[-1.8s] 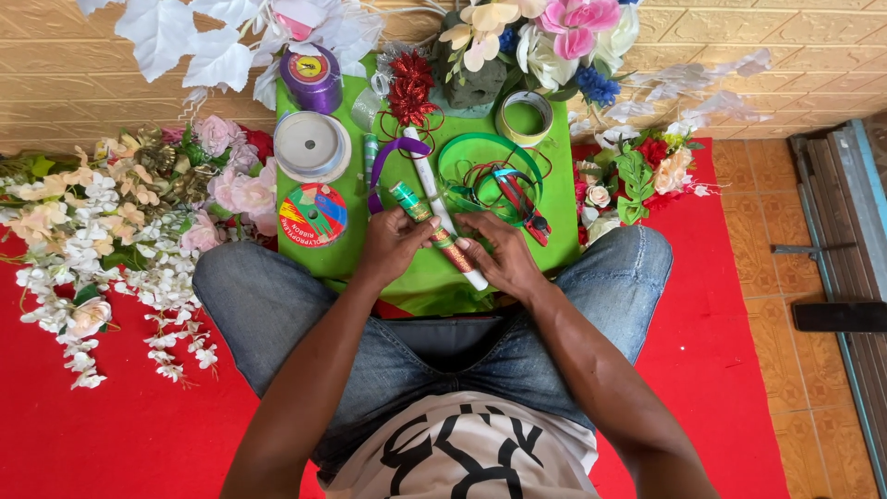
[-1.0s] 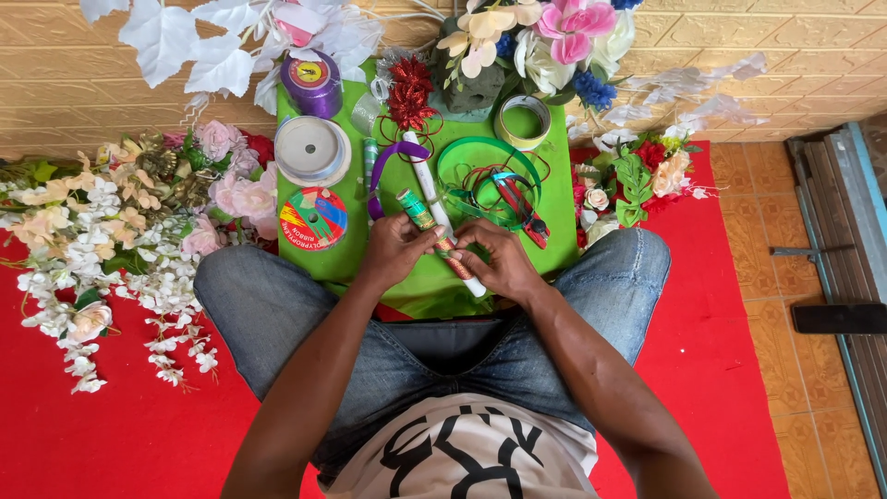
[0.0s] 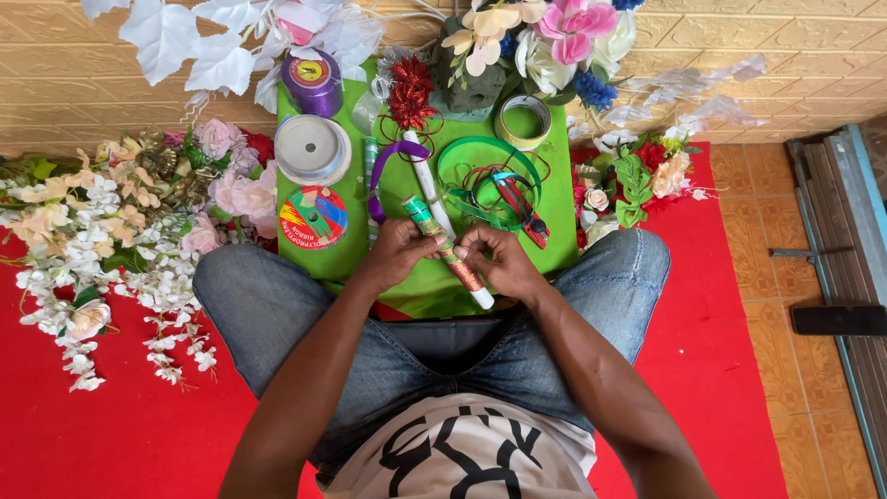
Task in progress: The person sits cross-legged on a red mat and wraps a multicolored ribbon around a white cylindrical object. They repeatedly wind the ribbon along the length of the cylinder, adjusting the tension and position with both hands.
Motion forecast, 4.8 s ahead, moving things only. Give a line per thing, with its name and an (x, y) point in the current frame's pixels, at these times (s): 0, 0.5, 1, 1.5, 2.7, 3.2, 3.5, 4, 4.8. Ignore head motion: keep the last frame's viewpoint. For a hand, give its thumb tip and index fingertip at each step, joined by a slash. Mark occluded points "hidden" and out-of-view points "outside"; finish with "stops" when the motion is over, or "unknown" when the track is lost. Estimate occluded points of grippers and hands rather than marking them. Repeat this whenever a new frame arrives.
ribbon-wrapped white tube: (448, 252) (450, 248) (435, 228) (429, 218) (426, 219) (424, 217) (423, 218) (431, 220) (429, 223)
left hand: (447, 242)/(443, 239) (457, 257)/(448, 227) (446, 236)/(433, 210) (438, 225)/(422, 196) (440, 225)/(423, 202) (436, 222)/(419, 200) (440, 223)/(422, 204) (439, 238)/(428, 203) (428, 230)/(416, 198)
right hand: (459, 253)/(461, 255) (458, 251)/(461, 252) (459, 242)/(464, 221) (453, 251)/(460, 233) (459, 249)/(466, 234) (456, 249)/(459, 232) (452, 250)/(447, 225) stops

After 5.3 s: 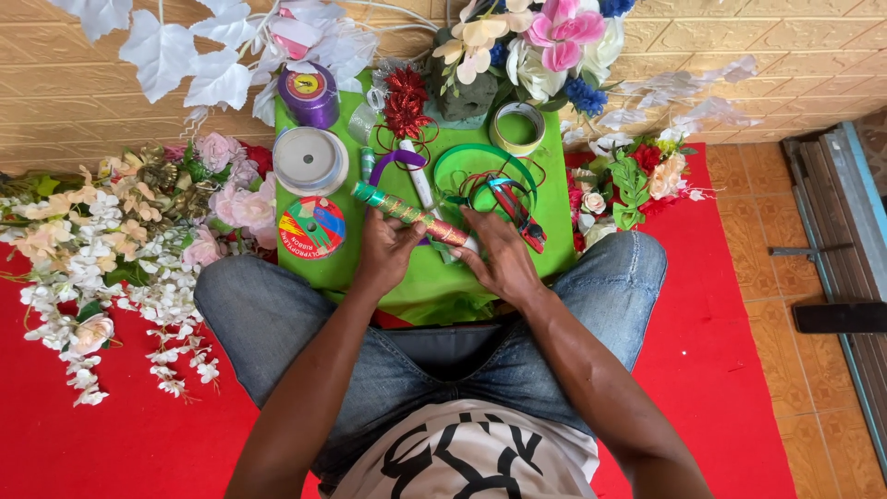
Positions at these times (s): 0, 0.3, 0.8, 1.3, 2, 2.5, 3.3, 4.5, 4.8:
ribbon-wrapped white tube: (414, 219) (384, 197) (379, 201) (395, 216) (313, 177) (338, 198) (410, 239) (421, 251) (421, 252)
sheer green ribbon: (446, 251) (463, 221) (462, 219) (434, 238) (459, 234) (478, 212) (440, 255) (464, 256) (464, 248)
left hand: (424, 226)/(401, 194) (398, 209)/(372, 187) (381, 203)/(358, 200) (401, 224)/(372, 198) (329, 182)/(288, 172) (361, 204)/(324, 204) (419, 245)/(394, 219) (430, 265)/(418, 232) (422, 259)/(403, 212)
right hand: (455, 251)/(462, 208) (476, 232)/(479, 204) (476, 240)/(470, 227) (448, 248)/(432, 240) (465, 226)/(465, 232) (507, 209)/(501, 205) (438, 269)/(429, 260) (495, 238)/(478, 243) (495, 236)/(482, 238)

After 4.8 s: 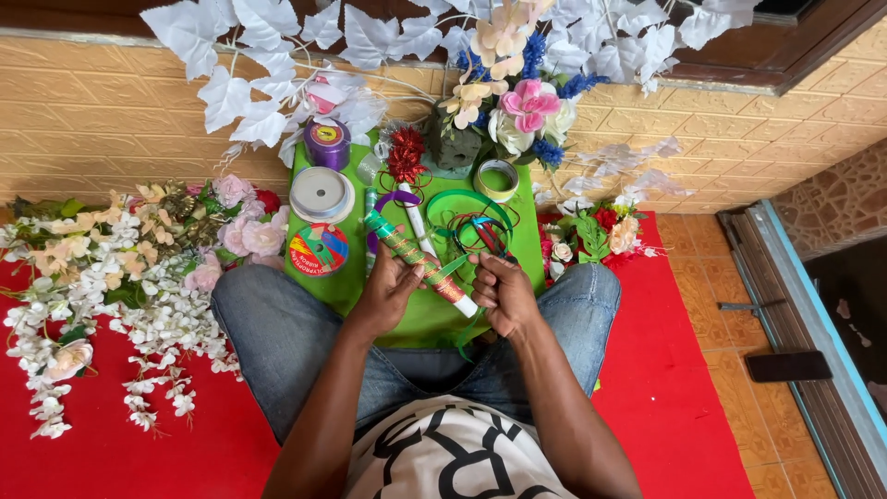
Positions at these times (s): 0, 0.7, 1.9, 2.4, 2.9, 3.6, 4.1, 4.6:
ribbon-wrapped white tube: (420, 263) (417, 253) (423, 264) (423, 263) (422, 268) (421, 266) (421, 265) (406, 247)
sheer green ribbon: (455, 265) (457, 271) (448, 276) (445, 279) (443, 279) (440, 276) (440, 278) (437, 296)
left hand: (421, 268)/(406, 229) (418, 255)/(399, 219) (420, 269)/(408, 235) (427, 260)/(418, 224) (427, 269)/(416, 235) (421, 266)/(424, 251) (423, 266)/(425, 254) (410, 251)/(407, 240)
right hand: (481, 255)/(470, 257) (478, 251)/(475, 243) (453, 276)/(453, 285) (452, 275)/(452, 286) (450, 278)/(449, 288) (449, 277)/(451, 292) (451, 283)/(449, 293) (442, 275)/(442, 246)

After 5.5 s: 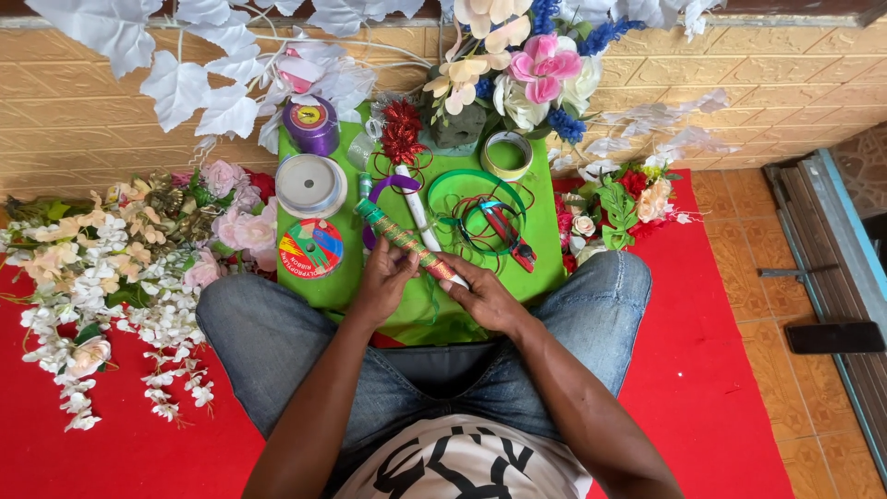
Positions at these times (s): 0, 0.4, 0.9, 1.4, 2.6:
right hand: (446, 281)/(432, 253) (445, 283)/(433, 253) (442, 283)/(429, 250) (438, 286)/(438, 273) (437, 296)/(438, 300)

